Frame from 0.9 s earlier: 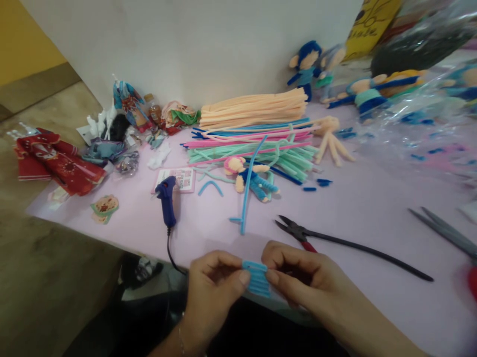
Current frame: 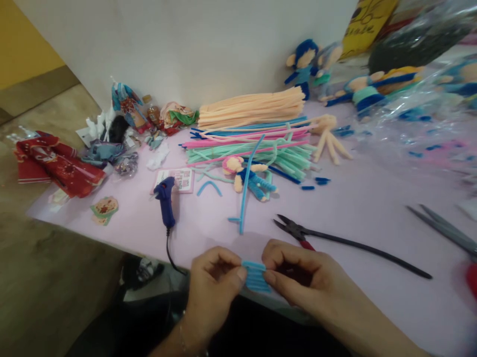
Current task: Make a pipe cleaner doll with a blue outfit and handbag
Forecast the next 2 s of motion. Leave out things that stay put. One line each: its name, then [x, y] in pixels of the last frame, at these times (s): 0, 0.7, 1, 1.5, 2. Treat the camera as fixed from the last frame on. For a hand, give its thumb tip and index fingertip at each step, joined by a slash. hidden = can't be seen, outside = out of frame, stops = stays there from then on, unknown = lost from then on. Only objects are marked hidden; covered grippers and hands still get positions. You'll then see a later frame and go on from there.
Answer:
light blue pipe cleaner handbag: [256, 277] [250, 274] [251, 270] [254, 272] [197, 245]
left hand: [249, 264]/[239, 268] [245, 266]/[238, 269] [253, 271]/[240, 264] [270, 272]/[248, 276] [198, 247]/[193, 240]
right hand: [257, 267]/[270, 280] [254, 271]/[267, 286] [245, 279]/[264, 287] [247, 274]/[264, 283] [262, 244]/[258, 245]

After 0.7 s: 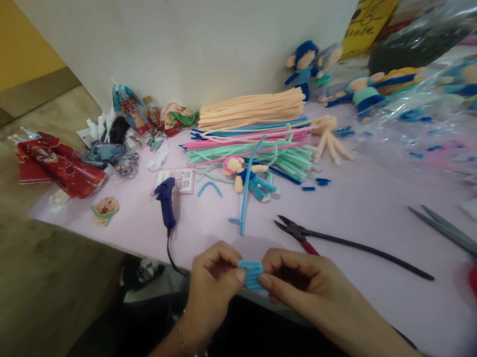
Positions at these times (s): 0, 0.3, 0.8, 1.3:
light blue pipe cleaner handbag: [251, 275] [252, 271] [255, 274] [198, 246]
left hand: [246, 267]/[238, 270] [254, 272]/[241, 265] [271, 273]/[249, 277] [198, 248]/[193, 241]
right hand: [255, 272]/[268, 287] [246, 280]/[265, 288] [248, 275]/[264, 285] [263, 245]/[258, 246]

